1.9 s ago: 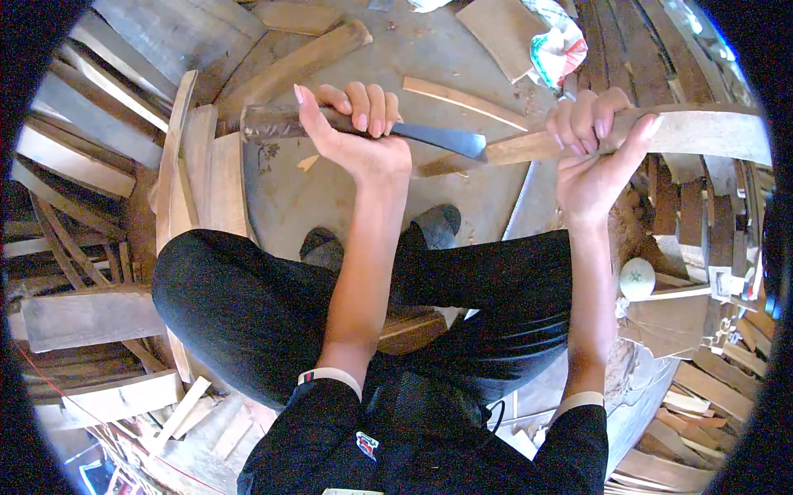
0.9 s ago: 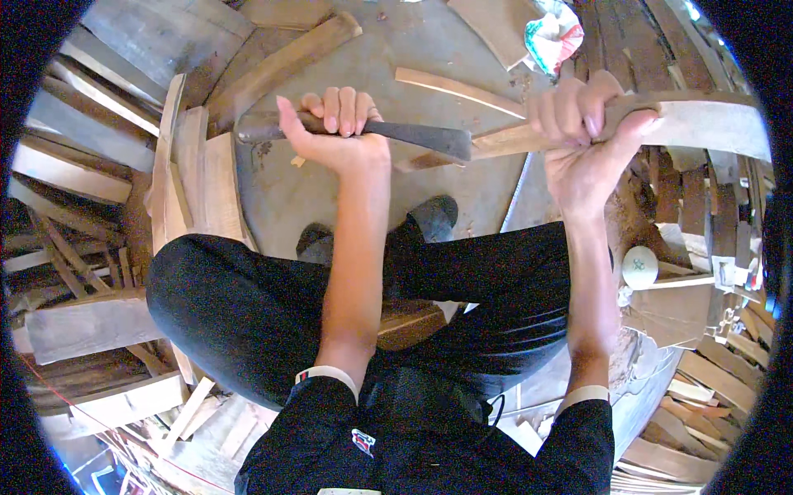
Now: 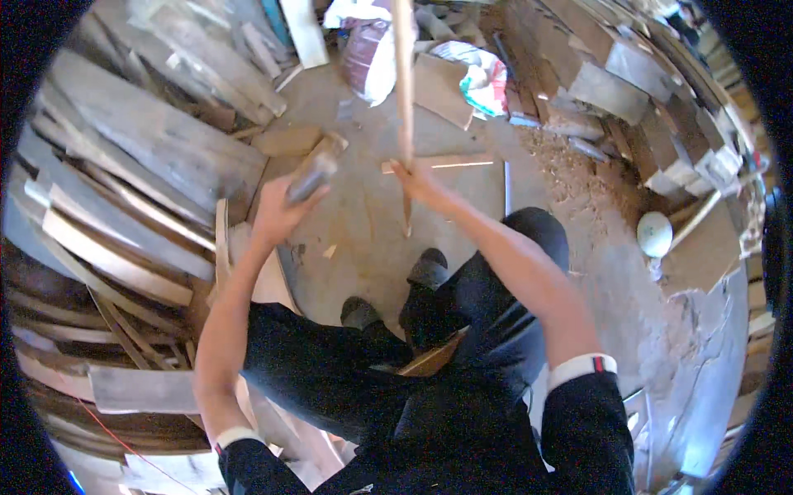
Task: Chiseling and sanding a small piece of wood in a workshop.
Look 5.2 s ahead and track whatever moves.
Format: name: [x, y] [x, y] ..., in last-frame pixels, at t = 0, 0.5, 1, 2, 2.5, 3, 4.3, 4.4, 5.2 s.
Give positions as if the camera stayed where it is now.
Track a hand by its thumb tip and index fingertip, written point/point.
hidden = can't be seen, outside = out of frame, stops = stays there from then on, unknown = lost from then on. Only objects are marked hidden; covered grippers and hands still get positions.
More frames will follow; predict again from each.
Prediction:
wooden-handled chisel: [310, 181] [247, 227] [279, 212] [292, 193] [204, 196] [274, 225] [312, 211] [313, 211] [305, 216]
long curved wooden slat: [404, 93] [542, 119] [579, 154] hidden hidden [444, 195] stops
short curved wooden slat: [444, 162] [444, 162] [444, 162] [425, 161] [402, 163] [395, 208] [394, 218] stops
left hand: [326, 188]/[311, 189] [258, 233]/[245, 230] [289, 221]/[283, 205] [301, 204]/[273, 214] [216, 191]/[211, 211] [233, 247]/[286, 215] [270, 218]/[326, 202] [257, 213]/[324, 196] [252, 218]/[310, 200]
right hand: [389, 163]/[401, 172] [513, 86]/[538, 88] [584, 187]/[592, 170] [423, 169]/[408, 152] [400, 132]/[401, 123] [383, 177]/[382, 176] [382, 179]/[372, 180] [386, 180]/[377, 182] [384, 190]/[384, 186]

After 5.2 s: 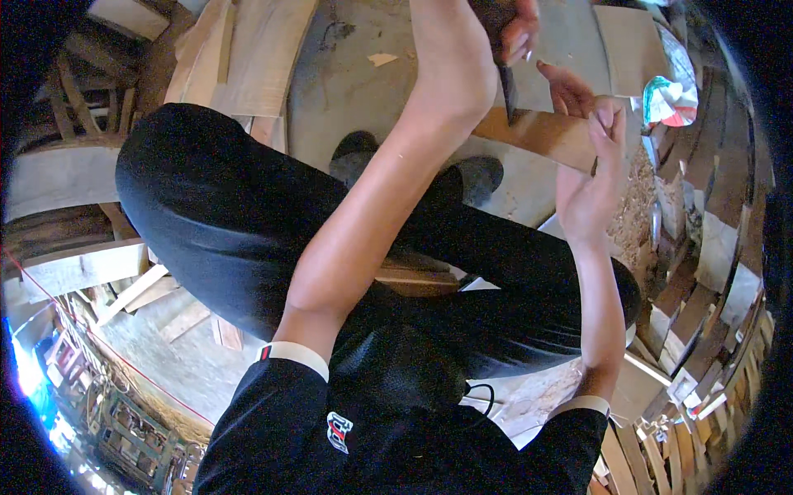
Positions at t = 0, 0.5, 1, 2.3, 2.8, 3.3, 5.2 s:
wooden-handled chisel: [498, 37] [502, 49] [532, 57] [583, 88] [555, 78] [556, 63] [222, 229]
short curved wooden slat: [535, 131] [538, 126] [547, 129] [560, 135] [559, 130] [567, 133] hidden
left hand: outside/[513, 14] outside/[511, 18] outside/[542, 35] outside/[583, 74] [520, 8]/[557, 71] [613, 48]/[580, 61] [232, 207]/[222, 198]
right hand: [592, 123]/[592, 115] [607, 110]/[592, 103] [606, 113]/[592, 104] [612, 124]/[599, 106] [619, 118]/[599, 109] [620, 121]/[602, 109] [615, 74]/[605, 52]

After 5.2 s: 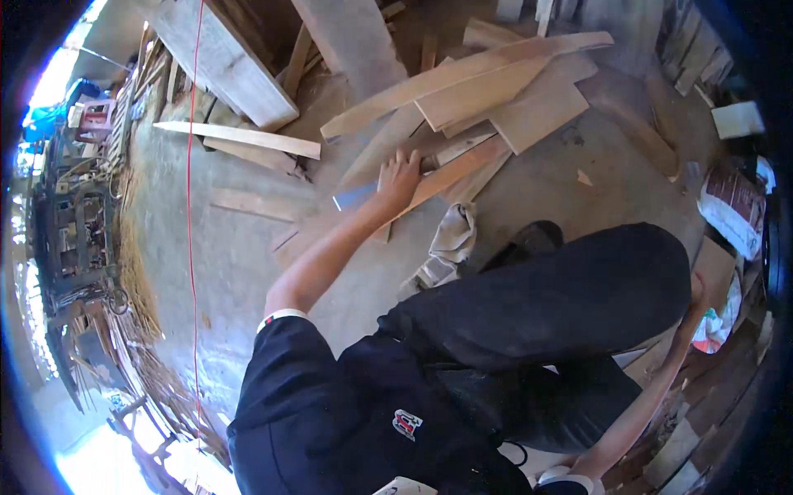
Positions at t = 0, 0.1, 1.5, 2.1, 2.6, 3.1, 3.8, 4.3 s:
short curved wooden slat: hidden hidden [645, 270] [667, 306] [669, 301] [666, 241] [663, 262] [659, 280]
off-white rag: [454, 235] [454, 235] hidden [677, 295] [674, 297] [657, 264] [630, 221] [648, 257]
right hand: [697, 288]/[699, 273] [693, 288]/[701, 273] [694, 286]/[699, 271] [706, 305]/[692, 286] [697, 306]/[703, 291] [687, 237]/[680, 233] [675, 211]/[661, 205] [671, 282]/[669, 274]

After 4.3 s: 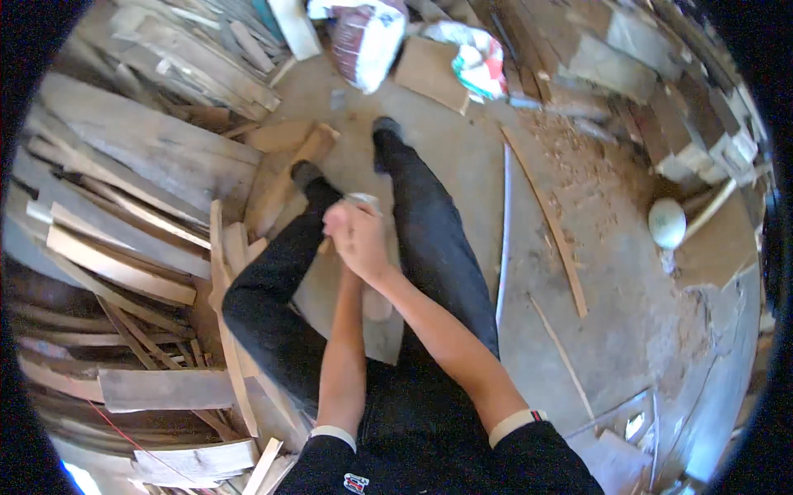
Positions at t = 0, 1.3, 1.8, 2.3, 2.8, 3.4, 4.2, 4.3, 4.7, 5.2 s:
short curved wooden slat: [335, 235] [418, 220] [435, 219] [417, 221] [384, 264] [413, 228] [400, 230] [396, 230] [400, 230] [421, 228]
off-white rag: [363, 205] [439, 182] [451, 214] [422, 223] [383, 256] [342, 261] stops
round sandpaper disc: [378, 303] [378, 303] [378, 303] [378, 301] [330, 261] [302, 242] [360, 233] [365, 225] [370, 224] [382, 217]
left hand: [351, 222]/[365, 218] [395, 190]/[422, 210] [385, 291]/[375, 281] [386, 302]/[377, 290] [342, 265]/[339, 268] [351, 235]/[342, 217] [407, 235]/[414, 227] [411, 234]/[416, 223] [412, 243]/[416, 231] [407, 241]/[415, 234]
right hand: [335, 220]/[333, 220] [412, 201]/[410, 186] [462, 189]/[450, 180] [431, 196]/[414, 188] [370, 270]/[358, 257] [476, 195]/[438, 193] [432, 187]/[432, 198] [426, 186]/[428, 187] [438, 199]/[425, 205] [421, 213]/[417, 205]

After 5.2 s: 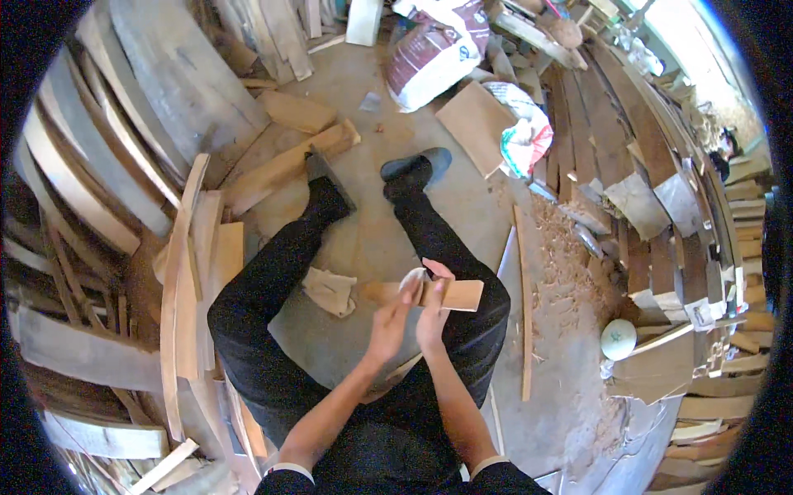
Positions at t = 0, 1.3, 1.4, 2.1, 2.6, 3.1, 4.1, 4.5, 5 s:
short curved wooden slat: [430, 293] [411, 299] [409, 301] [400, 303] [466, 299] [486, 304] [500, 293] [478, 296] [424, 295]
round sandpaper disc: [414, 283] [377, 291] [382, 290] [362, 297] [388, 299] [407, 287] [402, 307] [411, 295] [395, 299]
left hand: [404, 297]/[409, 288] [368, 278]/[382, 288] [370, 278]/[384, 287] [363, 279]/[373, 294] [394, 291]/[401, 290] [399, 300]/[394, 296] [407, 300]/[407, 298] [405, 304]/[411, 288] [394, 293]/[401, 294]
right hand: [438, 279]/[432, 266] [400, 300]/[391, 280] [395, 303]/[387, 283] [398, 302]/[397, 274] [513, 288]/[485, 260] [571, 298]/[547, 286] [584, 266]/[552, 261] [520, 285]/[495, 278] [431, 291]/[434, 276]

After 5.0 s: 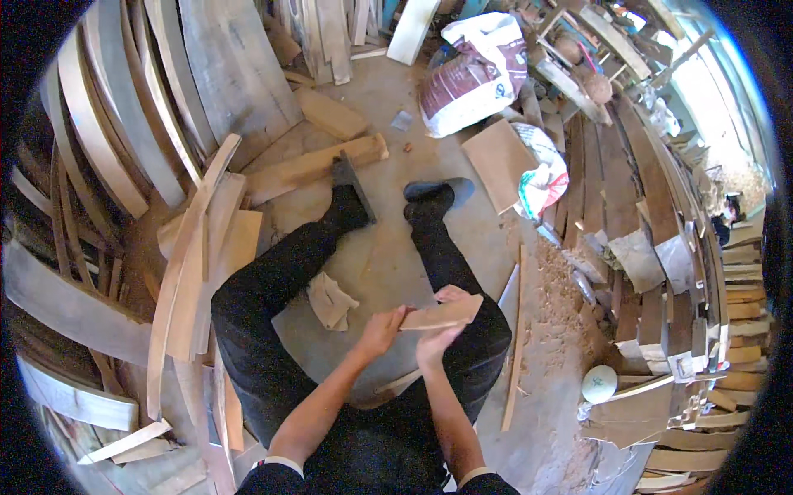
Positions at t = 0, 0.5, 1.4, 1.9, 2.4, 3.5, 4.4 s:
short curved wooden slat: [436, 317] [442, 330] [435, 329] [436, 337] [434, 340] [434, 331] [452, 334]
round sandpaper disc: [403, 317] [424, 320] hidden hidden hidden [468, 325] [455, 325]
left hand: [404, 311]/[408, 313] [416, 313]/[420, 324] [407, 314]/[422, 321] [421, 326]/[427, 328] [430, 332]/[440, 338] [455, 355]/[468, 329] [443, 347]/[457, 331]
right hand: [452, 314]/[454, 301] [457, 293]/[457, 295] [425, 309]/[437, 311] [419, 318]/[433, 312] [423, 322]/[444, 307] [499, 310]/[497, 292] [546, 323]/[526, 337]

